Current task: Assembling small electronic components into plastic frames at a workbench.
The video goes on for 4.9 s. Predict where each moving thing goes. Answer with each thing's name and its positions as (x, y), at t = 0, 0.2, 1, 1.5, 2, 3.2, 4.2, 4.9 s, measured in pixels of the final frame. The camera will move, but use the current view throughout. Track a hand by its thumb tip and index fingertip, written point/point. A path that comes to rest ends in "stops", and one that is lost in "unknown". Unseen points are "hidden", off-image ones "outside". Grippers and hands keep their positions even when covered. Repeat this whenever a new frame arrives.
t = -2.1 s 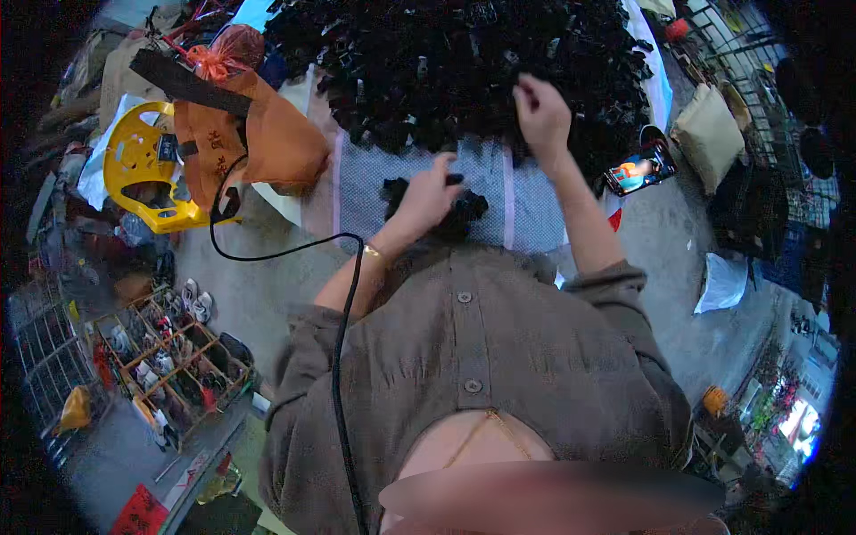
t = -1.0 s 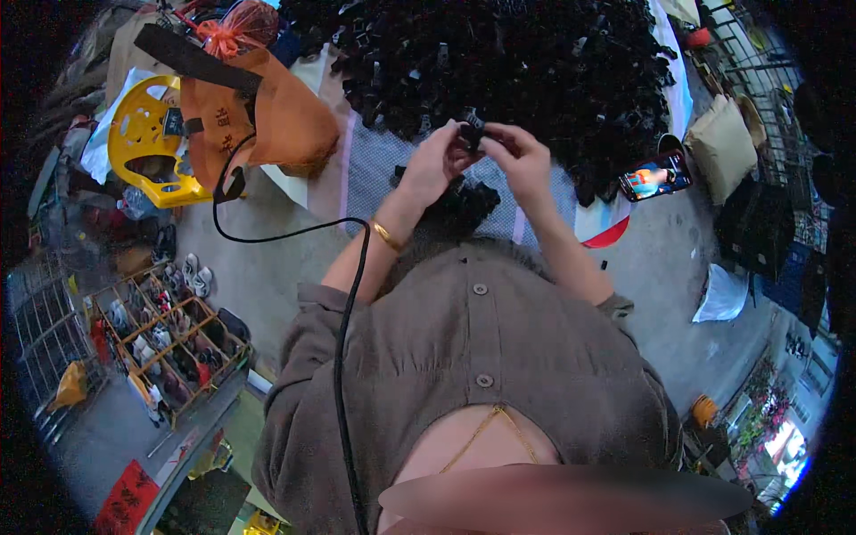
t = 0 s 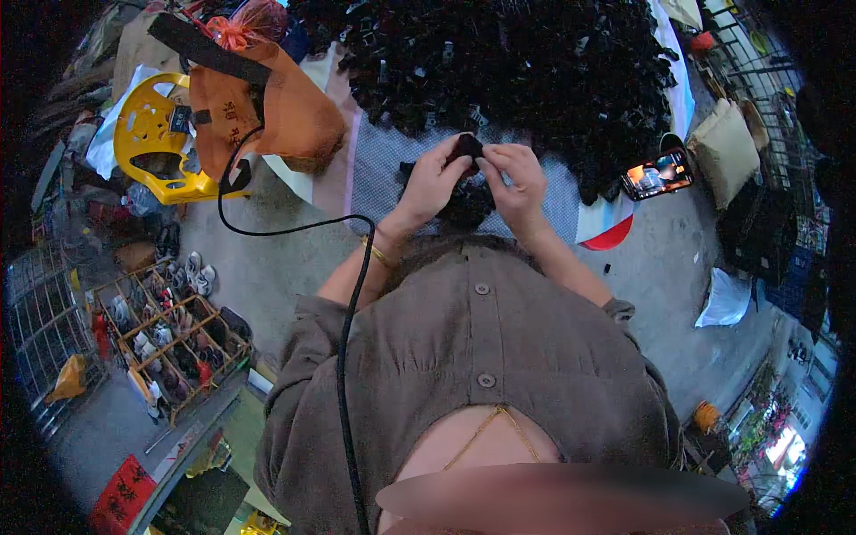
small black plastic frame: (473, 147) (448, 155) hidden hidden hidden hidden hidden hidden
small black component: (463, 146) (443, 154) hidden hidden hidden hidden hidden hidden
small black plastic frame: hidden hidden (507, 147) (530, 160) (506, 140) hidden (515, 204) (515, 204)
small black plastic frame: hidden hidden hidden hidden hidden hidden (498, 141) (479, 155)
left hand: (468, 156)/(472, 142) (459, 152)/(464, 149) (471, 125)/(455, 104) (498, 102)/(489, 86) (490, 142)/(490, 122) (510, 189)/(501, 170) (488, 159)/(490, 133) (489, 166)/(492, 154)
right hand: (482, 164)/(487, 152) (473, 182)/(467, 165) (516, 141)/(511, 122) (535, 170)/(537, 155) (513, 147)/(513, 137) (496, 69)/(492, 53) (504, 152)/(506, 138) (495, 174)/(501, 159)

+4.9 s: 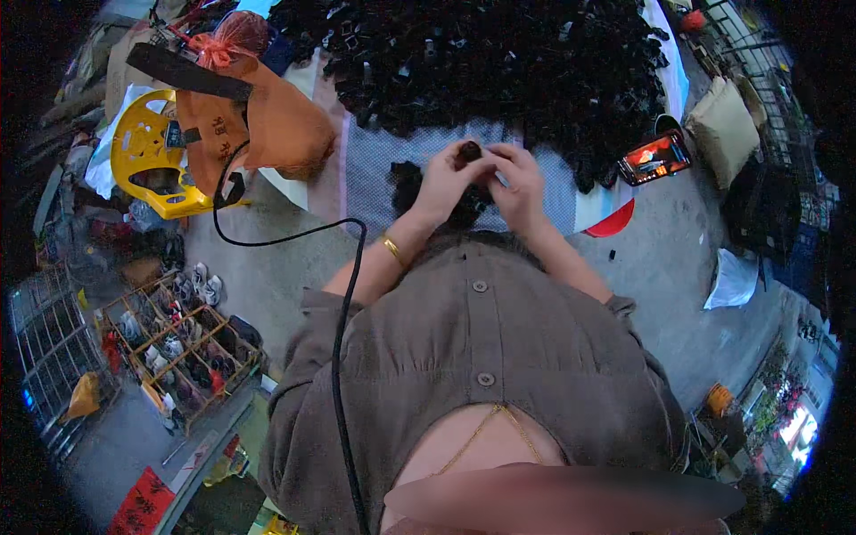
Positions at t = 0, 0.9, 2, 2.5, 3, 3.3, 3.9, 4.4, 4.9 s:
small black plastic frame: (469, 151) (449, 137) hidden hidden hidden hidden hidden hidden hidden
small black plastic frame: hidden hidden (477, 148) (470, 153) (435, 150) hidden hidden hidden hidden
small black component: hidden hidden (461, 142) (458, 152) (432, 149) hidden hidden hidden hidden
small black plastic frame: hidden hidden hidden hidden hidden hidden hidden (502, 121) (480, 155)
small black component: hidden hidden hidden hidden hidden hidden hidden (456, 120) (461, 162)
left hand: (480, 162)/(483, 148) (457, 145)/(456, 125) (453, 153)/(457, 133) (449, 166)/(451, 142) (446, 150)/(449, 142) (475, 195)/(472, 179) (460, 120)/(442, 111) (450, 116)/(452, 111) (455, 144)/(467, 151)
right hand: (486, 169)/(491, 153) (473, 120)/(475, 103) (477, 158)/(471, 145) (469, 170)/(469, 156) (457, 170)/(460, 148) (488, 79)/(498, 62) (494, 75)/(491, 60) (502, 124)/(499, 111) (488, 163)/(481, 138)

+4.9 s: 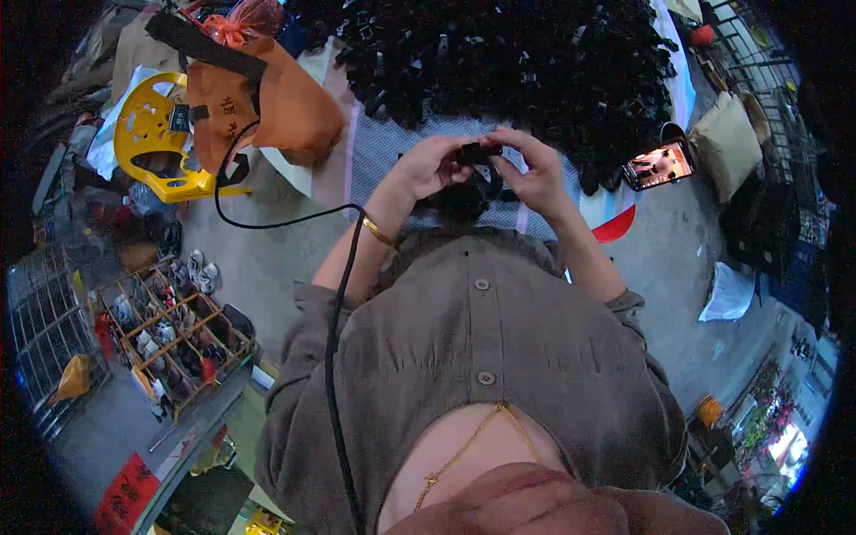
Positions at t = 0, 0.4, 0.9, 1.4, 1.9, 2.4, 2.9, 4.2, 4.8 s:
small black plastic frame: (488, 148) (473, 175) (466, 176) (475, 168) (457, 162) hidden hidden hidden hidden
small black component: (468, 155) (460, 177) (456, 176) (463, 167) (451, 163) hidden hidden hidden hidden
left hand: (463, 137)/(475, 144) (467, 159)/(473, 175) (467, 186)/(473, 180) (464, 181)/(463, 164) (468, 164)/(471, 154) (477, 207)/(478, 177) (435, 110)/(419, 109) (443, 143)/(443, 134) (412, 138)/(393, 137)
right hand: (495, 157)/(490, 132) (488, 183)/(474, 159) (480, 193)/(467, 163) (483, 181)/(476, 161) (475, 175)/(471, 148) (461, 33)/(475, 15) (474, 89)/(478, 77) (456, 165)/(456, 148) (502, 15)/outside

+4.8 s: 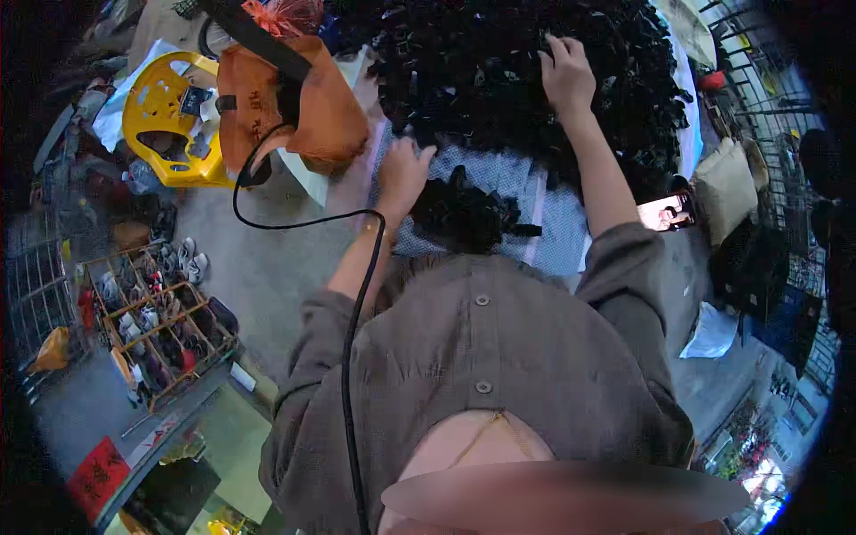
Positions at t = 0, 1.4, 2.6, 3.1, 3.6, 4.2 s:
left hand: (433, 162)/(413, 157) (467, 170)/(473, 158) (468, 156)/(460, 145) (460, 166)/(465, 148) (466, 172)/(466, 152) (462, 210)/(464, 193)
right hand: (541, 55)/(548, 38) (483, 197)/(482, 180) (483, 168)/(479, 155) (488, 177)/(493, 158) (482, 188)/(485, 169) (557, 70)/(559, 49)

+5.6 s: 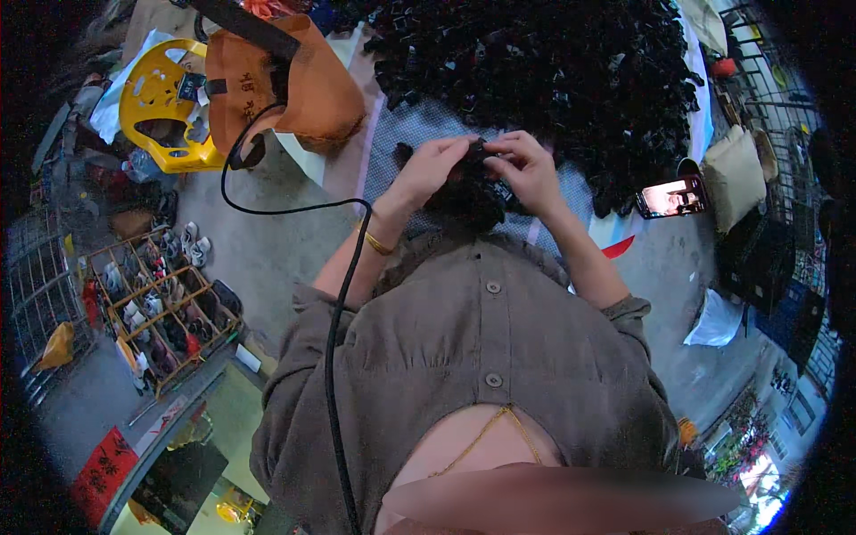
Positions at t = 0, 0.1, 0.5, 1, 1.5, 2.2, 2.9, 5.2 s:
small black plastic frame: (477, 150) (475, 154) (471, 160) (472, 184) hidden hidden hidden hidden
small black plastic frame: hidden hidden hidden hidden hidden (465, 131) (440, 140) hidden
left hand: (461, 142)/(476, 144) (463, 143)/(475, 150) (477, 173)/(478, 163) (466, 192)/(474, 176) (457, 96)/(430, 94) (460, 138)/(468, 129) (455, 140)/(454, 131) (457, 137)/(449, 120)
right hand: (490, 162)/(485, 148) (488, 166)/(484, 152) (484, 165)/(483, 150) (525, 98)/(525, 85) (556, 49)/(564, 38) (477, 145)/(478, 132) (477, 160)/(481, 140) (559, 61)/(571, 53)

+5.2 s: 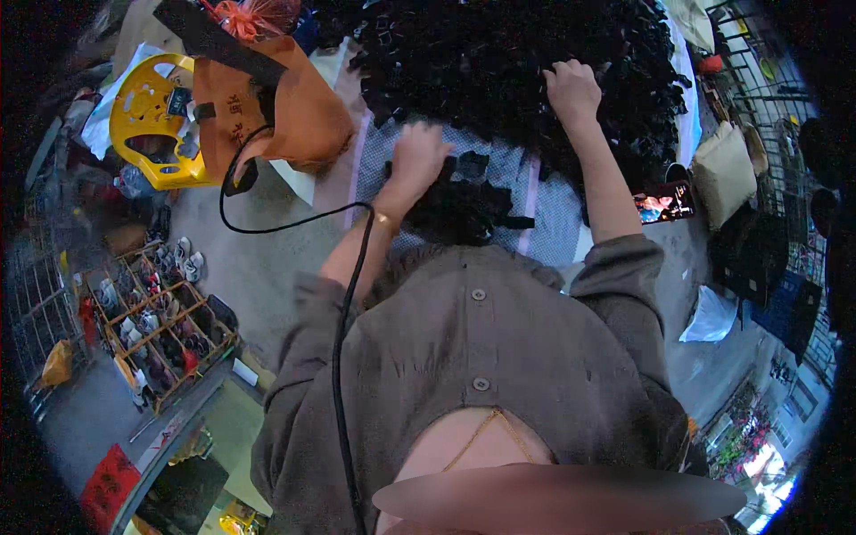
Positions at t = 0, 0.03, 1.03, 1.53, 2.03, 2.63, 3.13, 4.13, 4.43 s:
small black plastic frame: hidden hidden (472, 145) (424, 140) hidden hidden hidden hidden hidden
small black component: hidden hidden hidden hidden hidden hidden (414, 135) (418, 135) (457, 133)
small black plastic frame: hidden hidden hidden hidden hidden hidden hidden (590, 46) (476, 133)
left hand: (443, 152)/(435, 135) (447, 143)/(439, 125) (461, 154)/(464, 136) (431, 143)/(429, 138) (397, 119)/(386, 104) (410, 133)/(416, 128) (452, 169)/(463, 174) (415, 135)/(419, 120) (449, 132)/(458, 128)
right hand: (543, 71)/(555, 63) (541, 71)/(553, 63) (479, 160)/(484, 142) (510, 131)/(516, 119) (583, 52)/(598, 35) (474, 154)/(471, 125) (465, 187)/(445, 151) (582, 47)/(594, 34) (478, 146)/(479, 128)

